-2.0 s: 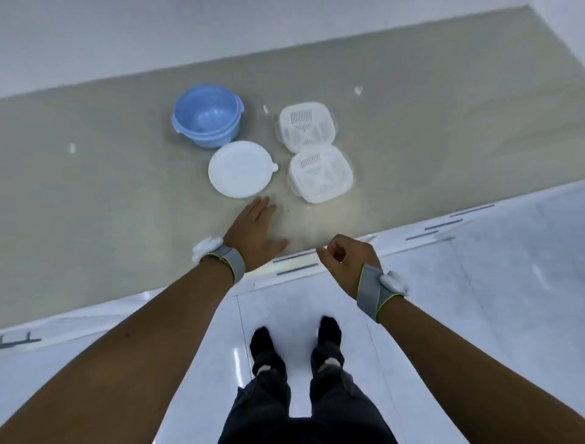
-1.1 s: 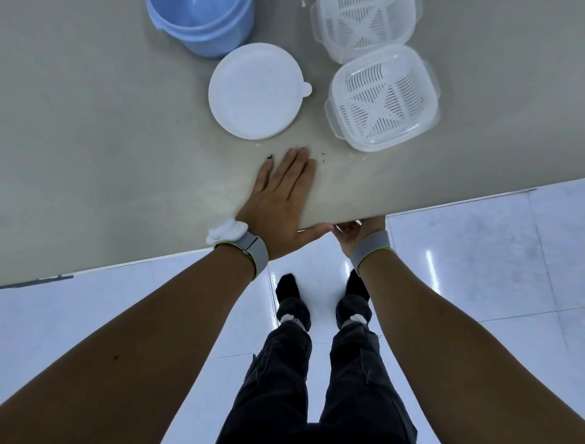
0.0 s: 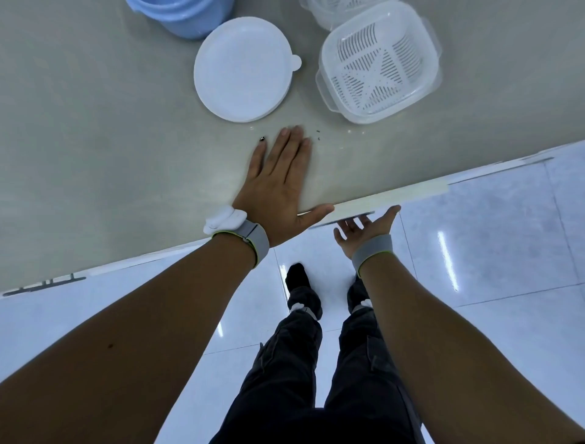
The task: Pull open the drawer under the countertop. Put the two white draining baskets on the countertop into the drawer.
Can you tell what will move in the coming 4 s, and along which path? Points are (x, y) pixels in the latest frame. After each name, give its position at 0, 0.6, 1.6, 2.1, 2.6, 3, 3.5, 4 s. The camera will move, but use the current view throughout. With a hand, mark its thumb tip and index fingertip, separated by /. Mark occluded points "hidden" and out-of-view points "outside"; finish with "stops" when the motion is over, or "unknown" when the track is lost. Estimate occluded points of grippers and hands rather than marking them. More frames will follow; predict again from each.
cream drawer: (352, 208) (358, 266) stops
white square draining basket: (379, 62) (379, 62) (379, 62) (373, 68) (382, 196) (389, 251) (372, 214) (382, 209)
left hand: (331, 199)/(302, 138) (329, 198)/(302, 138) (334, 149)/(306, 125) (344, 78)/(332, 82) (349, 200)/(334, 181) (365, 258)/(345, 234) (370, 221)/(355, 202) (363, 236)/(359, 225)
right hand: (396, 203)/(354, 209) (418, 294)/(382, 291) (400, 201)/(402, 220) (411, 32)/(421, 36) (422, 178)/(434, 177) (414, 241)/(425, 230) (376, 202)/(393, 194) (376, 221)/(387, 212)

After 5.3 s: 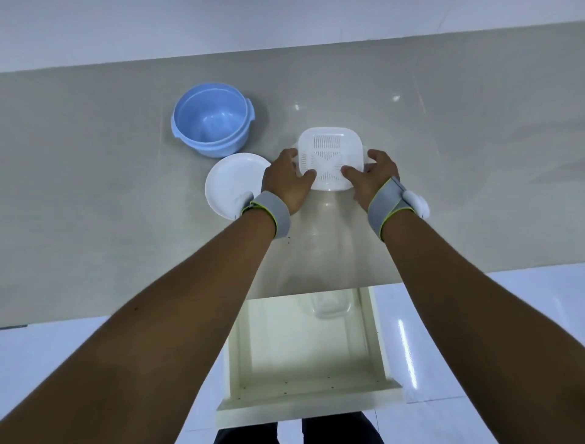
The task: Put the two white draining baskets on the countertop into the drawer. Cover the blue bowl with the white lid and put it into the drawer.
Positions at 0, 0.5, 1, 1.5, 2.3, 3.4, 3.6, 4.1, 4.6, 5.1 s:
white square draining basket: (330, 158) (338, 278) (340, 339) (333, 344) (339, 339) stops
blue bowl: (213, 119) (213, 119) (213, 119) (213, 119) (213, 119) (213, 119) (213, 119) (213, 119) (213, 119) (219, 133)
round white lid with cartoon print: (238, 185) (238, 185) (238, 185) (238, 185) (238, 185) (237, 177) (217, 125) (198, 88) (209, 112) (214, 114)
left hand: (312, 170)/(294, 152) (316, 309)/(300, 276) (337, 369)/(313, 335) (338, 369)/(308, 342) (292, 275)/(290, 273) (193, 190)/(198, 176) (168, 144)/(170, 129) (159, 115)/(165, 107) (186, 139)/(184, 130) (181, 95)/(187, 125)
right hand: (342, 167)/(368, 151) (354, 305)/(384, 271) (353, 360)/(369, 336) (337, 357)/(360, 334) (298, 286)/(303, 285) (265, 164)/(273, 167) (257, 92)/(266, 131) (234, 83)/(232, 79) (229, 105)/(246, 89) (237, 96)/(251, 121)

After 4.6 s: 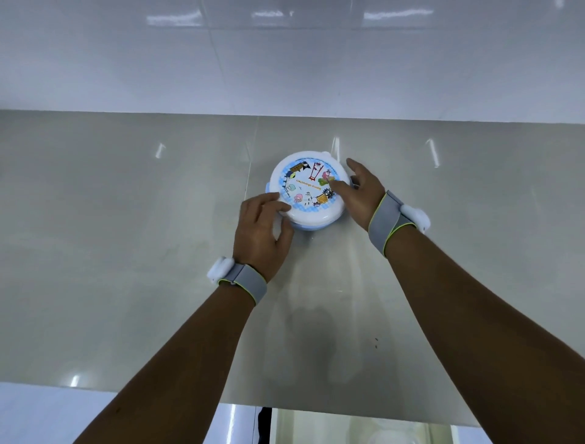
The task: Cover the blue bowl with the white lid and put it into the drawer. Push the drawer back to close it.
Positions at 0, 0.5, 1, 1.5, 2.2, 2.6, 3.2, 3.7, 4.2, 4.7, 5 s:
cream drawer: (346, 430) (346, 430) (346, 430) (346, 430) (346, 430) (346, 430) (346, 430) (346, 430) (346, 430) (346, 430) outside
blue bowl: (308, 209) (315, 209) (316, 230) (342, 362) hidden hidden (331, 428) (331, 427) (331, 431) stops
round white lid with cartoon print: (309, 188) (312, 189) (315, 205) (336, 285) outside outside (328, 429) (329, 432) outside stops
left hand: (283, 216)/(282, 206) (282, 166)/(279, 194) (285, 186)/(282, 208) (295, 251)/(288, 274) (323, 442)/(311, 442) outside (316, 430)/(299, 385) (318, 430)/(296, 382) (379, 442)/(379, 423) (389, 395)/(370, 327) (387, 391)/(368, 326)
right hand: (329, 182)/(345, 164) (340, 175)/(349, 201) (345, 188)/(347, 210) (376, 259)/(376, 283) outside outside (346, 420)/outside (342, 425)/(349, 443) outside outside outside

